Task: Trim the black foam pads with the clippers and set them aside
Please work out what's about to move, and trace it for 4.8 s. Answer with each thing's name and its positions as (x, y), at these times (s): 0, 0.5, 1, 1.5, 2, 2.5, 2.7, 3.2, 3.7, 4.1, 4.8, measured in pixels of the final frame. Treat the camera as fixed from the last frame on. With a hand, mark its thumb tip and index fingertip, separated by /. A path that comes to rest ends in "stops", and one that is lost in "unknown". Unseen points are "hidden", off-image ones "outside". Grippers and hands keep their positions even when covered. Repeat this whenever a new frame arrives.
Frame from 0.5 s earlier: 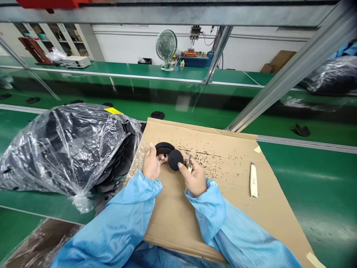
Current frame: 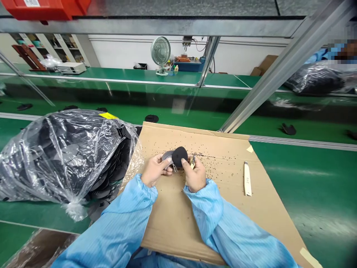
metal clippers: (193, 161) (179, 171) (186, 167) (190, 161) (189, 160) (191, 162) (187, 164) (186, 170) (183, 164) (194, 136) (183, 156)
black foam pad: (175, 157) (172, 159) (169, 156) (172, 160) (172, 161) (173, 162) (169, 159) (171, 164) (168, 157) (182, 138) (188, 122)
left hand: (172, 157)/(170, 157) (173, 160)/(175, 155) (173, 161)/(170, 153) (174, 162)/(173, 154) (175, 163)/(176, 157) (176, 165)/(175, 160) (171, 159)/(171, 155) (173, 162)/(174, 161) (171, 157)/(167, 151) (169, 155)/(165, 150) (171, 155)/(169, 155)
right hand: (183, 159)/(183, 159) (178, 167)/(174, 164) (181, 164)/(180, 158) (180, 160)/(182, 159) (176, 163)/(179, 158) (176, 164)/(183, 161) (176, 164)/(176, 156) (178, 167)/(175, 165) (175, 165)/(174, 156) (185, 138)/(185, 136) (174, 157)/(174, 153)

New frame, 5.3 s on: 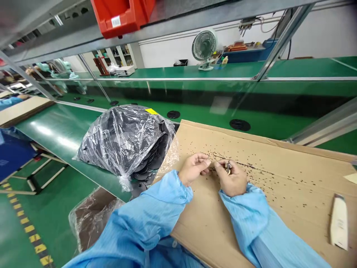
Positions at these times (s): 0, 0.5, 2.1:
left hand: (213, 161)/(208, 159) (186, 203)/(187, 199) (211, 157)/(216, 165)

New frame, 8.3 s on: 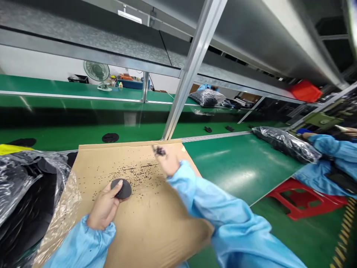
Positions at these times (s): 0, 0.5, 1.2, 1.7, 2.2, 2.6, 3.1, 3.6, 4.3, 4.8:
metal clippers: (159, 151) (131, 182) (143, 173) (139, 176) (138, 178) (136, 177) (136, 179) (135, 178) (134, 184) (133, 187)
black foam pad: (121, 189) (117, 184) (113, 181) (123, 183) (122, 186) (119, 183) (120, 182) (119, 181) (118, 181) (118, 184)
left hand: (124, 181)/(122, 178) (121, 179)/(120, 171) (117, 179)/(112, 173) unknown
right hand: (157, 153)/(154, 150) (120, 192)/(124, 168) (135, 174)/(138, 173) (131, 177)/(131, 175) (129, 178)/(129, 175) (126, 180)/(128, 177) (124, 182)/(126, 181) (125, 180)/(127, 180) (125, 184)/(121, 180) (125, 186)/(122, 187)

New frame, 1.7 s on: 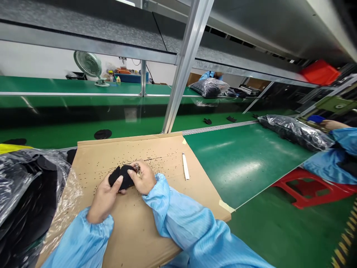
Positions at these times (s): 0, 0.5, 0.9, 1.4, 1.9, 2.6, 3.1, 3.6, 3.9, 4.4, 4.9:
metal clippers: (137, 170) (137, 172) (135, 171) (135, 173) (134, 172) (132, 178) (131, 181) (125, 176) (126, 175) (126, 175) (131, 170)
black foam pad: (122, 177) (122, 180) (118, 177) (117, 177) (116, 176) (114, 176) (113, 179) (107, 174) (108, 173) (108, 173) (107, 170)
right hand: (130, 171)/(130, 169) (128, 172)/(128, 170) (125, 174)/(127, 172) (122, 176)/(125, 175) (123, 174)/(126, 174) (124, 178)/(119, 175) (123, 180)/(120, 181) (119, 181)/(121, 168) (123, 178)/(123, 166) (131, 175)/(124, 167) (127, 173)/(126, 164)

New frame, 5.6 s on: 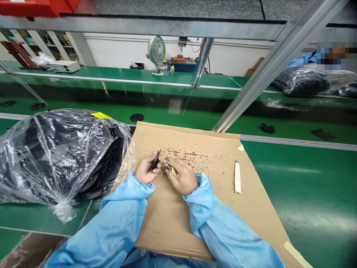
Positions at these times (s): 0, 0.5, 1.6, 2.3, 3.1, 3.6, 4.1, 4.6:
metal clippers: (170, 167) (168, 169) (184, 160) (181, 164) (208, 133) (257, 134) (255, 125) (261, 146)
black foam pad: (155, 161) (156, 163) (166, 158) (169, 162) (169, 122) stops
black foam pad: (268, 129) (268, 129) (268, 129) (268, 129) (268, 129) (268, 129) (246, 100) hidden
left hand: (158, 153)/(160, 152) (161, 153)/(160, 153) (166, 159)/(164, 148) (171, 165)/(169, 158) (165, 157)/(162, 154) (168, 160)/(164, 157) (168, 160)/(165, 158) (166, 155)/(164, 156)
right hand: (167, 169)/(165, 158) (167, 172)/(162, 162) (175, 160)/(177, 153) (175, 165)/(176, 165) (211, 136)/(208, 132) (255, 138)/(253, 135) (251, 134)/(257, 127) (259, 152)/(260, 130)

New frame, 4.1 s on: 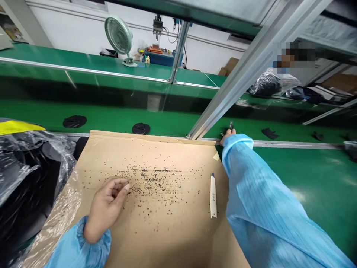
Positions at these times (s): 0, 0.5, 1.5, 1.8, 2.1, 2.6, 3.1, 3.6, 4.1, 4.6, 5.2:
metal clippers: (230, 129) (236, 158) (132, 198) (131, 196) (131, 196) (141, 192) (133, 201) (125, 204) (127, 205) (133, 205) (117, 202)
black foam pad: (226, 131) (231, 155) (58, 230) (72, 229) (77, 227) (84, 207) (93, 212) (90, 226) (87, 235) (86, 232) hidden
left hand: (129, 186)/(128, 181) (123, 184)/(125, 180) (109, 182)/(114, 175) (112, 187)/(116, 177) (112, 187)/(115, 179) (114, 186)/(111, 171) (112, 181)/(116, 174) (117, 184)/(121, 180) (117, 187)/(124, 182) (116, 186)/(122, 181) (106, 189)/(114, 176)
right hand: (226, 138)/(231, 130) (234, 164)/(236, 139) (128, 205)/(126, 188) (129, 203)/(128, 189) (133, 200)/(128, 190) (137, 196)/(134, 183) (130, 205)/(125, 191) (126, 211)/(120, 196) (130, 209)/(123, 197) (128, 211)/(122, 198) (98, 212)/(108, 195)

